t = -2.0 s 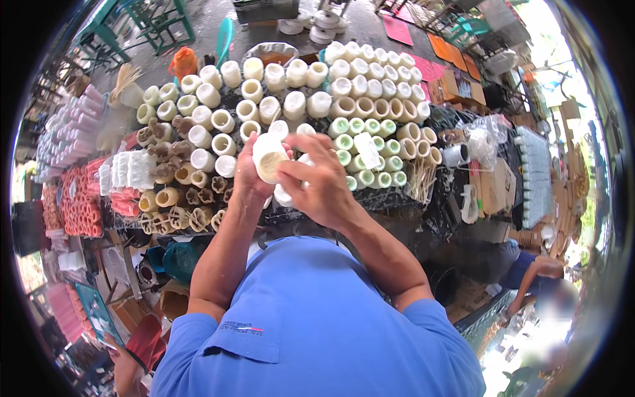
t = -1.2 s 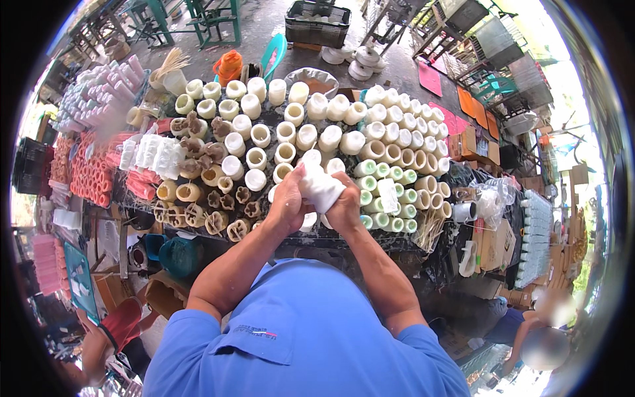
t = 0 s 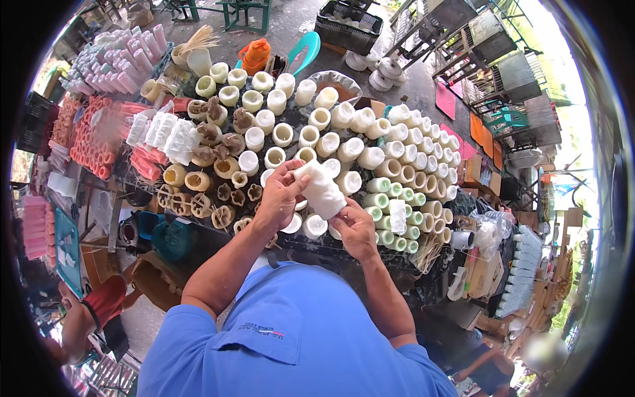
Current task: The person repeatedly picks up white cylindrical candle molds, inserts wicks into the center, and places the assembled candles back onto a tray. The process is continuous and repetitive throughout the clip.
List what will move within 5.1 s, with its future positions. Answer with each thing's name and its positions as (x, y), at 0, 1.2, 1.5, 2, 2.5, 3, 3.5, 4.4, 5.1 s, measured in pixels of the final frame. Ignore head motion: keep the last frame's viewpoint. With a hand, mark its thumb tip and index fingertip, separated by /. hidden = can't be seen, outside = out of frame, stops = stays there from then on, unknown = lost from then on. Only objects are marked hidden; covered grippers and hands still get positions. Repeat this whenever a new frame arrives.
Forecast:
white cylindrical candle mold: (320, 190) (299, 107) (292, 107) (295, 114) (296, 108) stops
white cylindrical candle mold: (306, 92) (306, 92) (306, 92) (306, 92) (306, 92) (305, 91) (348, 124) (356, 178) (355, 180)
left hand: (306, 176)/(304, 163) (284, 125)/(280, 121) (232, 165)/(231, 162) (224, 190)/(223, 187) (235, 200)/(232, 196) (229, 217)/(227, 211) (278, 201)/(276, 192) (350, 183)/(345, 163) (343, 171)/(340, 170)
right hand: (329, 218)/(327, 212) (312, 126)/(312, 105) (299, 104)/(294, 97) (303, 113)/(303, 108) (296, 111)/(305, 99) (313, 92)/(309, 79) (365, 119)/(370, 108) (366, 171)/(359, 171) (366, 178)/(364, 184)

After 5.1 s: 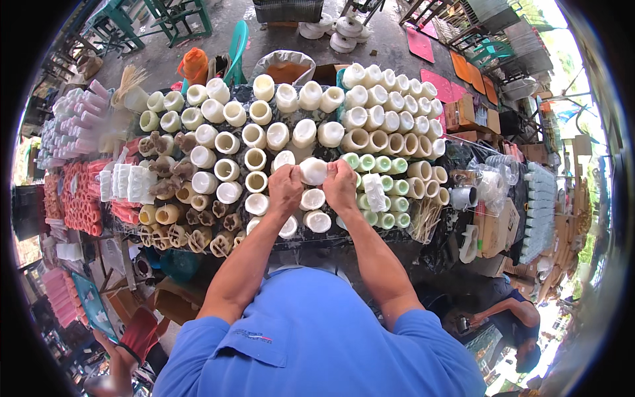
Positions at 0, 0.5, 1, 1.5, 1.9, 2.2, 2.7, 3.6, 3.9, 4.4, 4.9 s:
white cylindrical candle mold: (314, 172) (311, 170) (298, 173) (311, 163) (325, 189) (321, 199) (326, 209) (309, 226) (311, 228) (301, 248) (301, 246)
white sculpted candle: hidden hidden hidden hidden (327, 153) (321, 161) (336, 166) (309, 188) (315, 187) (301, 208) (296, 203)
left hand: (299, 164)/(298, 163) (297, 164)/(295, 168) (279, 166)/(277, 173) (293, 155)/(293, 158) (322, 214)/(314, 156) (318, 227)/(304, 169) (312, 233)/(307, 184) (312, 253)/(288, 221) (306, 249)/(294, 204) (298, 267)/(283, 239) (292, 260)/(277, 255)
right hand: (327, 164)/(327, 171) (322, 162)/(317, 167) (314, 161)/(317, 172) (326, 154)/(324, 159) (345, 166)/(343, 154) (316, 237)/(344, 163) (314, 245)/(347, 199) (302, 257)/(330, 215) (305, 263)/(330, 201) (297, 277)/(326, 248) (297, 266)/(313, 229)

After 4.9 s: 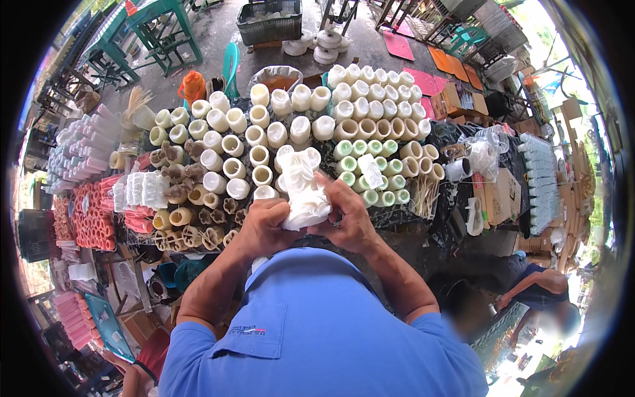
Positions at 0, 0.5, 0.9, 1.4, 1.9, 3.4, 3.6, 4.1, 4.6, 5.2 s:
white cylindrical candle mold: (307, 209) (313, 207) (321, 212) (296, 211) (328, 208) (312, 194) (319, 182) (311, 187) (317, 197) (310, 208)
white sculpted candle: (298, 173) (316, 170) (316, 172) (288, 174) hidden (296, 163) stops
left hand: (301, 228)/(286, 222) (298, 224)/(286, 218) (308, 235)/(304, 227) (293, 163)/(296, 169) (306, 172)/(295, 151) (309, 165)/(317, 178) (307, 161)/(318, 168) (301, 166)/(302, 179) (311, 214)/(313, 172) (312, 218)/(314, 198)
right hand: (305, 230)/(316, 192) (306, 216)/(323, 196) (316, 212)/(329, 195) (309, 219)/(297, 188) (335, 213)/(338, 188) (326, 180)/(313, 177) (329, 163)/(318, 168) (307, 192)/(316, 172) (309, 210)/(321, 179) (312, 222)/(318, 209)

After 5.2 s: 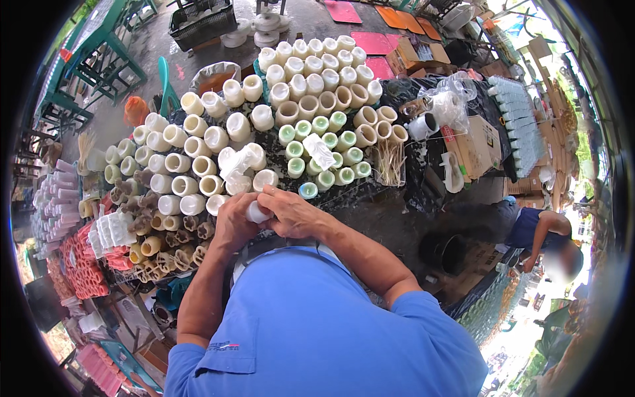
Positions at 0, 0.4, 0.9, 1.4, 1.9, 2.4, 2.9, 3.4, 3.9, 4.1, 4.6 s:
white cylindrical candle mold: (258, 210) (233, 191) (244, 209) (258, 211) (271, 226) (248, 234) (241, 236) (236, 233) (237, 223) (226, 209) (203, 190)
thin candle wick: hidden hidden hidden (431, 138) (304, 159) (311, 174) (313, 223) (291, 230) (284, 208) hidden hidden
left hand: (264, 219)/(259, 198) (250, 199)/(230, 183) (259, 213)/(240, 201) (272, 219)/(256, 200) (287, 234)/(278, 209) (271, 236)/(261, 212) (264, 233)/(250, 216) (261, 226)/(242, 207) (262, 219)/(241, 197) (250, 201)/(233, 182) (189, 166)/(208, 154)
right hand: (263, 225)/(265, 210) (295, 221)/(294, 210) (384, 147)/(388, 149) (423, 137)/(423, 136) (326, 145)/(320, 142) (269, 194)/(264, 188) (261, 230)/(260, 221) (250, 229)/(247, 220) (251, 220)/(250, 211) (254, 201)/(252, 183) (218, 187)/(218, 176)

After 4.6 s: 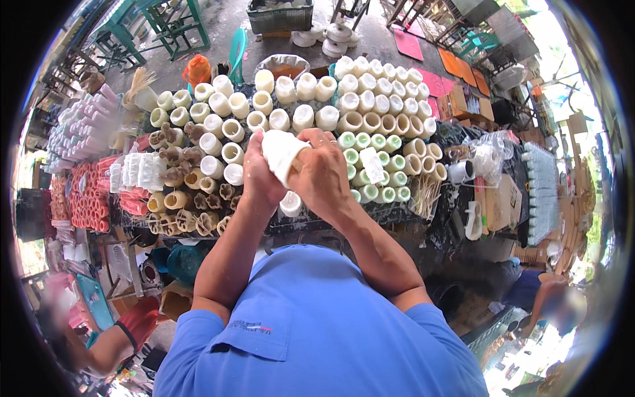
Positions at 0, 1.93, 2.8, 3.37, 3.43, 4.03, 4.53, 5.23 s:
white cylindrical candle mold: (284, 156) (240, 93) (245, 84) stops
left hand: (257, 134)/(281, 130) (243, 166)/(242, 167) (241, 180)/(239, 178) (240, 194)/(237, 192) (239, 195)/(237, 193) (242, 211)/(240, 208) (241, 209)/(236, 205) (237, 191)/(223, 180)
right hand: (291, 160)/(295, 151) (252, 91)/(246, 85) (265, 54)/(270, 44) (270, 96)/(269, 96) (268, 95)/(269, 95) (232, 89)/(223, 89) (238, 85)/(223, 82) (251, 144)/(251, 133)

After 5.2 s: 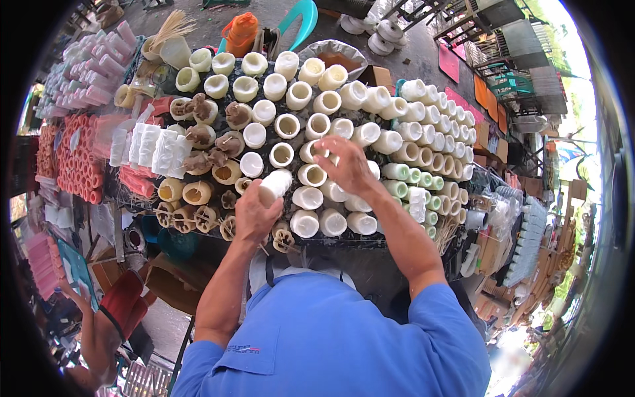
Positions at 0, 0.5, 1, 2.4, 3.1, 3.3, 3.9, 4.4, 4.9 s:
white cylindrical candle mold: (274, 187) (287, 228) (370, 227) (359, 216) (387, 228) (395, 239) (404, 246) (408, 231) (398, 246)
white sculpted candle: hidden hidden hidden hidden (396, 202) (404, 207) (415, 214) (420, 197) (407, 209)
left hand: (279, 200)/(261, 182) (293, 246)/(275, 207) (368, 243)/(365, 208) (341, 203)/(335, 210) (375, 255)/(394, 206) (379, 262)/(384, 207) (385, 265)/(389, 238) (382, 245)/(400, 203) (377, 260)/(378, 246)
right hand: (315, 158)/(317, 143) (314, 218)/(300, 203) (377, 224)/(371, 214) (375, 211)/(367, 219) (398, 219)/(388, 216) (406, 255)/(408, 219) (383, 269)/(412, 248) (390, 253)/(422, 221) (383, 260)/(402, 246)

